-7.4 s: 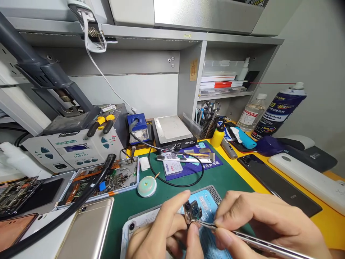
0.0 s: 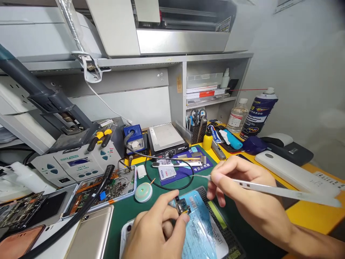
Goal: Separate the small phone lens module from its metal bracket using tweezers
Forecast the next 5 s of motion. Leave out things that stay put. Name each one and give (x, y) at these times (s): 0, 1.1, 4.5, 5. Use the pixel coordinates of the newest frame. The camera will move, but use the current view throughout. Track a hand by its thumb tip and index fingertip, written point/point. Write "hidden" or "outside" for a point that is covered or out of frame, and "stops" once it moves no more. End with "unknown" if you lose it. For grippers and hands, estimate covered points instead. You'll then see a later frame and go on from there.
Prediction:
long metal tweezers: (264, 189) (283, 188) (232, 177) (226, 175)
black square camera module: (182, 206) (190, 205) stops
right hand: (210, 172)/(218, 182) (215, 169)/(223, 180) (193, 165)/(193, 171) (189, 169)/(184, 166)

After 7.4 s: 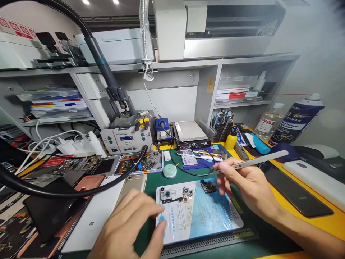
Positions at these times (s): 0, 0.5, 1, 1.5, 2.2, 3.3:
long metal tweezers: (249, 163) (251, 162) (247, 162) (250, 160) (244, 162) (247, 179)
left hand: (154, 218)/(159, 218) (181, 197)/(184, 194) (180, 197)/(184, 191) (179, 197)/(183, 192) (184, 198)/(183, 193) unknown
right hand: (219, 163)/(216, 173) (220, 161)/(220, 175) (220, 162)/(218, 174) (221, 159)/(219, 172) (218, 161)/(216, 176) (204, 170)/(217, 181)

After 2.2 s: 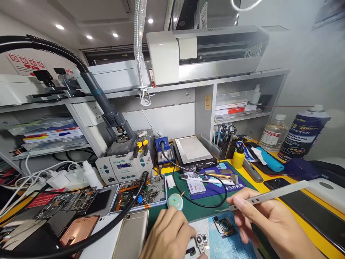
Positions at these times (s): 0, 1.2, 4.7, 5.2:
long metal tweezers: (264, 197) (274, 224) hidden hidden
right hand: (231, 196)/(232, 215) (217, 210)/(235, 223) unknown

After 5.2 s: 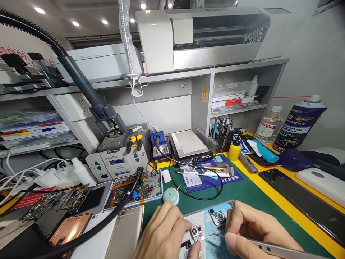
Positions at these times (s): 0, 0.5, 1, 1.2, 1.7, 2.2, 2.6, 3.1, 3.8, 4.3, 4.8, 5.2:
long metal tweezers: hidden hidden (275, 254) (276, 253) (281, 258) outside outside outside (279, 254) (279, 253) (278, 255) (277, 256)
left hand: (184, 236)/(191, 231) (186, 237)/(192, 232) (190, 242)/(196, 235) (189, 241)/(195, 235) (189, 241)/(195, 236) (190, 241)/(195, 237) (191, 240)/(196, 236) (192, 240)/(197, 235) (192, 240)/(197, 237) stops

